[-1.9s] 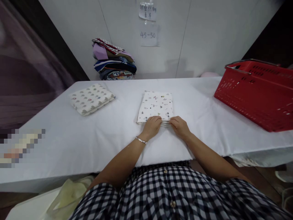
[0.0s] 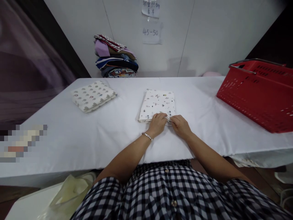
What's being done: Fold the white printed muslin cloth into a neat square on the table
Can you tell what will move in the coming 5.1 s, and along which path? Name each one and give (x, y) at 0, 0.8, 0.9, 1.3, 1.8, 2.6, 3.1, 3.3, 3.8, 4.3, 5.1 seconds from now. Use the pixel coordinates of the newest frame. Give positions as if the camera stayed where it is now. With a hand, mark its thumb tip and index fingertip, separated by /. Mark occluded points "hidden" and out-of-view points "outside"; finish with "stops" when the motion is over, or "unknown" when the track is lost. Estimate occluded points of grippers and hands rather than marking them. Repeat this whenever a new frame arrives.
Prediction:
left hand: (165, 121)/(167, 121) (154, 120)/(159, 118) (151, 120)/(157, 117) (146, 120)/(151, 119) (148, 118)/(150, 116) (154, 121)/(155, 122) (153, 120)/(154, 121) (151, 120)/(155, 121) (154, 122)/(155, 124) (153, 120)/(154, 121) (150, 124)/(152, 123)
right hand: (172, 122)/(169, 120) (174, 123)/(168, 119) (174, 123)/(168, 119) (175, 124)/(168, 120) (171, 122)/(166, 118) (169, 121)/(167, 117) (169, 121)/(167, 118) (169, 120)/(167, 117) (169, 122)/(167, 117) (164, 122)/(161, 117) (157, 120)/(155, 116)

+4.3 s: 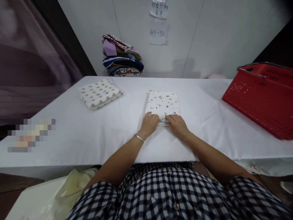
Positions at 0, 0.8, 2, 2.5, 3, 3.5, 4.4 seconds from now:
left hand: (158, 120)/(159, 121) (155, 124)/(156, 123) (153, 124)/(153, 125) (152, 122)/(152, 123) (145, 123)/(145, 117) (141, 120)/(143, 119) (144, 117)/(142, 121)
right hand: (168, 122)/(165, 117) (161, 120)/(160, 116) (161, 124)/(158, 119) (161, 122)/(159, 118) (160, 122)/(159, 118) (161, 124)/(156, 122) (160, 126)/(153, 123)

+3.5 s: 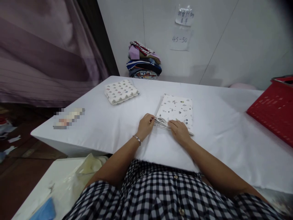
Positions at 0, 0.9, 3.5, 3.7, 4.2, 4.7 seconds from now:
white printed muslin cloth: (176, 112) (175, 112) (174, 117) (174, 118) (179, 118) (184, 118)
left hand: (153, 120)/(156, 119) (156, 117)/(153, 121) (156, 115)/(156, 118) (156, 115)/(156, 116) (159, 115)/(159, 110) (169, 121)/(169, 124)
right hand: (172, 127)/(167, 124) (171, 129)/(164, 125) (164, 98)/(168, 97) (167, 98)/(171, 97) unknown

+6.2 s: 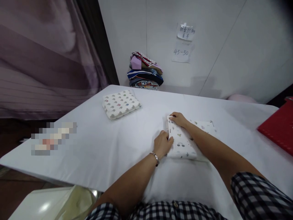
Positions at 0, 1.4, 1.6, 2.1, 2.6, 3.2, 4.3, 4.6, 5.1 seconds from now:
white printed muslin cloth: (189, 139) (196, 139) (196, 140) (196, 140) (196, 137) (194, 136) (189, 137) (193, 136) (198, 139)
left hand: (171, 137)/(169, 140) (170, 135)/(167, 140) (168, 133)/(165, 139) (169, 143)/(166, 149) (185, 149)/(184, 141) (187, 141)/(183, 136) (173, 122)/(164, 117) (175, 121)/(170, 120) (174, 119)/(174, 119)
right hand: (170, 118)/(170, 119) (183, 163)/(176, 150) (191, 162)/(184, 151) (205, 163)/(199, 151) (235, 154)/(228, 155) (222, 145)/(219, 139) (206, 124)/(207, 126) (213, 125)/(209, 122) (233, 128)/(224, 118)

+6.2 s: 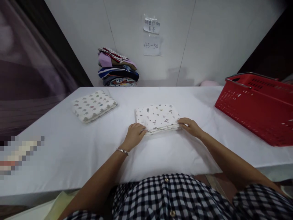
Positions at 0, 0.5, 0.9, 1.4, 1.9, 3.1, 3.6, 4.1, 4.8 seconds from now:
left hand: (146, 131)/(147, 131) (149, 131)/(151, 130) (148, 131)/(150, 131) (159, 128)/(158, 128) (181, 125)/(181, 121) (182, 122)/(182, 123) (181, 122)/(182, 121) (181, 122)/(181, 120) (173, 124)/(175, 123)
right hand: (180, 125)/(177, 123) (184, 123)/(182, 121) (183, 124)/(180, 121) (183, 122)/(179, 122) (185, 122)/(180, 121) (186, 122)/(183, 118) (185, 125)/(183, 119) (183, 126)/(182, 123) (183, 125)/(182, 124)

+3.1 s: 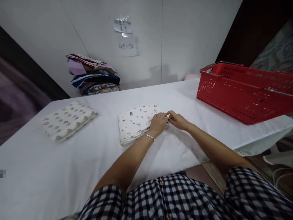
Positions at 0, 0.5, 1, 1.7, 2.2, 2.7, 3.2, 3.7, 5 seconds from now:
left hand: (166, 121)/(166, 121) (165, 120)/(166, 119) (165, 121)/(165, 119) (157, 124)/(160, 123) (154, 128)/(155, 125) (154, 128)/(154, 128) (152, 127)/(153, 128) (153, 129)/(154, 129) (169, 126)/(167, 124)
right hand: (170, 120)/(166, 116) (169, 123)/(166, 117) (167, 124)/(167, 121) (167, 123)/(166, 122) (167, 124)/(163, 122) (166, 126)/(162, 123) (166, 124)/(163, 123) (168, 124)/(165, 124) (169, 123)/(169, 124)

